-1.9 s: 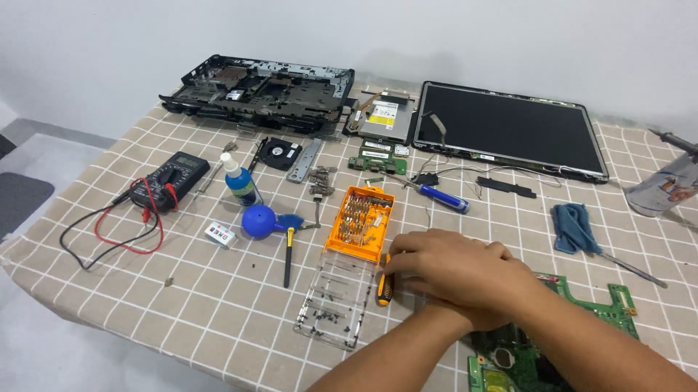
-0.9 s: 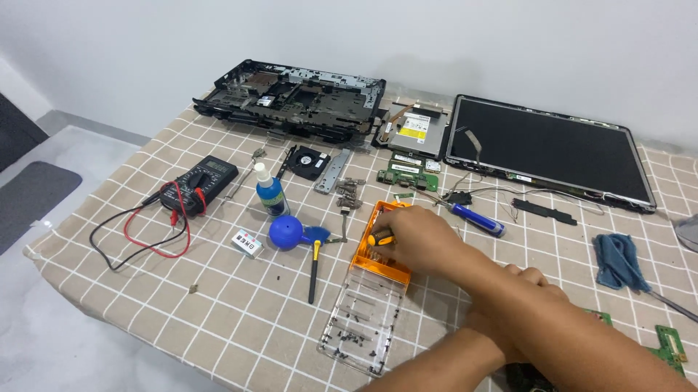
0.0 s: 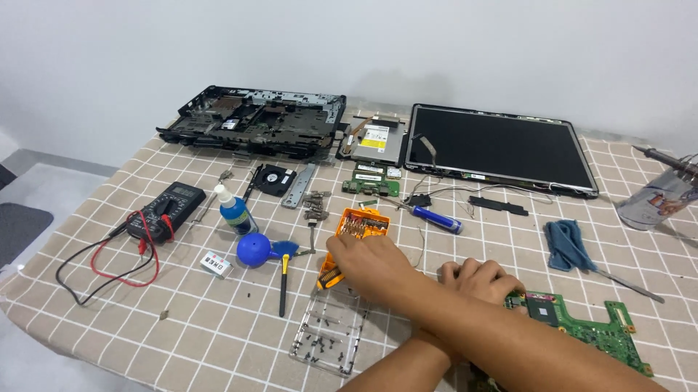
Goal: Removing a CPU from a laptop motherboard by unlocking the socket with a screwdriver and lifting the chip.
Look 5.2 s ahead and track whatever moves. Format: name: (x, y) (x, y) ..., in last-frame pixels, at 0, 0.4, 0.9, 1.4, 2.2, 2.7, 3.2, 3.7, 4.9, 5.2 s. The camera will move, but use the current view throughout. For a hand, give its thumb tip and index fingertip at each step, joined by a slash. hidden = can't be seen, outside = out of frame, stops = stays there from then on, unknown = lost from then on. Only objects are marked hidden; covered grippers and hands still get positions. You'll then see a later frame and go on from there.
orange and black screwdriver: (330, 279) (326, 295) (324, 286) (522, 255) (528, 278) (521, 268) (524, 271) (534, 274) (519, 271) (520, 269)
left hand: (525, 309)/(520, 293) (522, 313)/(521, 294) (521, 313)/(520, 295) (493, 262)/(506, 246) (523, 282)/(522, 267) (512, 271)/(510, 259) (522, 275)/(521, 266) (538, 288)/(538, 274) (511, 267)/(512, 252) (514, 266)/(518, 253)
right hand: (343, 264)/(338, 256) (331, 276)/(336, 265) (339, 270)/(335, 257) (513, 238)/(505, 231) (593, 262)/(590, 258) (610, 261)/(613, 259) (596, 268)/(606, 270) (581, 272)/(593, 273) (586, 280)/(592, 280) (583, 279)/(585, 279)

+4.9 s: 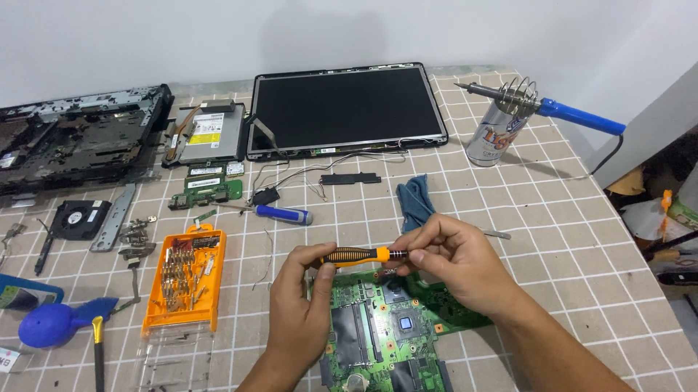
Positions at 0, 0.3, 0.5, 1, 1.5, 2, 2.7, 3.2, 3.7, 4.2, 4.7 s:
orange and black screwdriver: (358, 256) (357, 255) (357, 254) (358, 253) (445, 189) (417, 233) (410, 233) (402, 239) (399, 243) (395, 252) (391, 255)
left hand: (328, 266)/(333, 245) (329, 265)/(335, 247) (328, 267)/(333, 247) (330, 267)/(335, 252) (394, 319)/(394, 279) (395, 303)/(394, 288) (392, 307)/(388, 288) stops
right hand: (410, 254)/(415, 252) (407, 254)/(409, 253) (407, 254)/(407, 253) (403, 253)/(397, 251) (430, 224)/(421, 213) (400, 259)/(399, 248) (398, 265)/(406, 203) (394, 272)/(398, 206) (395, 275)/(395, 211) (393, 260)/(388, 232) (393, 257)/(380, 236)

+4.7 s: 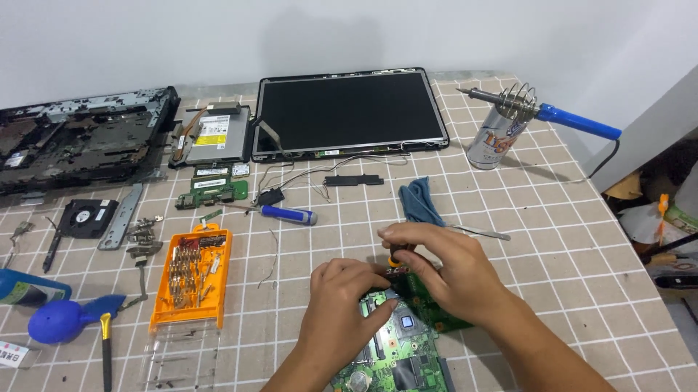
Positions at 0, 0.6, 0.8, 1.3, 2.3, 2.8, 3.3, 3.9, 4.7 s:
orange and black screwdriver: (396, 252) (399, 248) (399, 248) (438, 213) (408, 231) stops
right hand: (398, 255)/(386, 234) (401, 244)/(397, 228) (399, 248)/(397, 229) (429, 223)/(445, 199) (405, 306)/(399, 277) (408, 302)/(402, 277) (408, 298)/(404, 278) (414, 293)/(416, 286) (415, 284)/(417, 281)

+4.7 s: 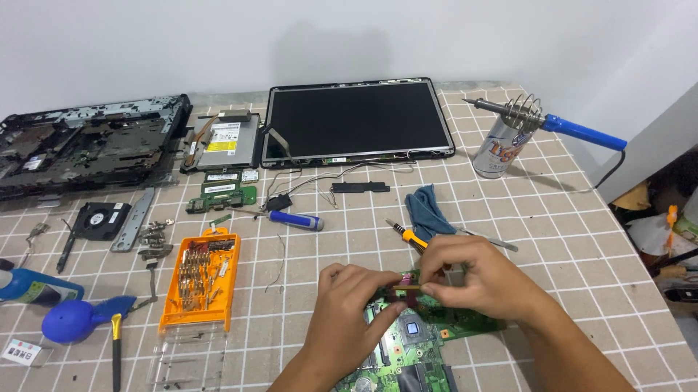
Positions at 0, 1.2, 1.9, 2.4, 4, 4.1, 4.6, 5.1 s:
square green CPU chip: (405, 290) (399, 295) (405, 276) (461, 288) (445, 190) (458, 186) (438, 164) (421, 164)
left hand: (404, 305)/(400, 281) (387, 303)/(372, 249) (387, 299)/(389, 268) (453, 306)/(451, 246) (381, 199)/(458, 155) (391, 189)/(475, 155) (385, 161)/(433, 141) (375, 164)/(423, 149)
right hand: (420, 290)/(422, 287) (411, 305)/(387, 273) (399, 313)/(416, 271) (448, 331)/(473, 266) (631, 203)/(615, 143) (554, 206)/(593, 161) (473, 170)/(497, 154) (468, 177)/(481, 162)

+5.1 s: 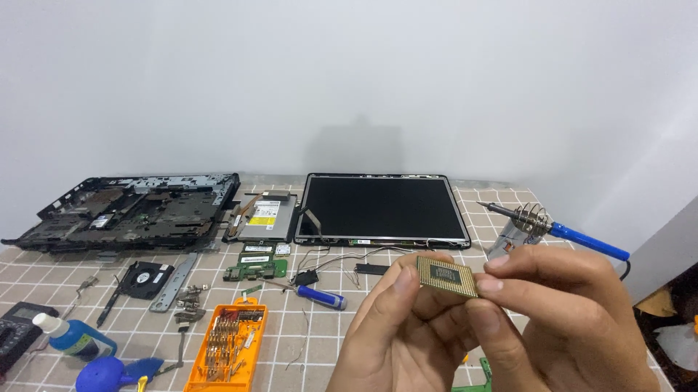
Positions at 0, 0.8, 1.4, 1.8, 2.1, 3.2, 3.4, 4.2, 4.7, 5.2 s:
square green CPU chip: (447, 277) (458, 292) (472, 298) (486, 291) (483, 300) (458, 268) (457, 264) (457, 267) (440, 269) (433, 294)
left hand: (410, 270)/(447, 262) (459, 327)/(429, 240) (488, 353)/(457, 257) (480, 343)/(454, 268) (473, 341)/(446, 273) (443, 306)/(428, 229) (439, 294)/(428, 230) (435, 292)/(430, 233) (413, 291)/(425, 233) (403, 300)/(410, 224)
right hand: (483, 293)/(492, 284) (447, 315)/(472, 236) (458, 324)/(487, 261) (501, 320)/(480, 251) (505, 327)/(473, 258) (479, 297)/(488, 229) (473, 286)/(488, 224) (473, 288)/(494, 225) (458, 296)/(477, 237) (439, 325)/(440, 257)

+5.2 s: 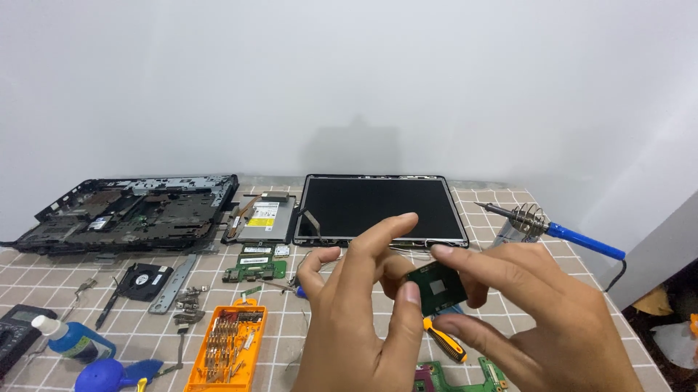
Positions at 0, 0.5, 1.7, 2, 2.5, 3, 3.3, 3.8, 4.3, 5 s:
square green CPU chip: (436, 287) (476, 280) (460, 278) (448, 280) (450, 310) (463, 290) (456, 282) (457, 283) (461, 278) (461, 301)
left hand: (407, 293)/(414, 219) (445, 300)/(460, 251) (431, 289)/(441, 233) (413, 285)/(417, 225) (415, 290)/(416, 225) (428, 318)/(452, 262) (424, 306)/(446, 255) (424, 310)/(447, 256) (429, 302)/(448, 246) (431, 288)/(425, 307)
right hand: (442, 319)/(442, 251) (460, 311)/(491, 244) (454, 311)/(488, 244) (453, 326)/(474, 242) (440, 347)/(454, 260) (454, 321)/(479, 243) (450, 306)/(476, 233) (450, 303)/(474, 233) (455, 303)/(478, 234) (467, 310)/(465, 305)

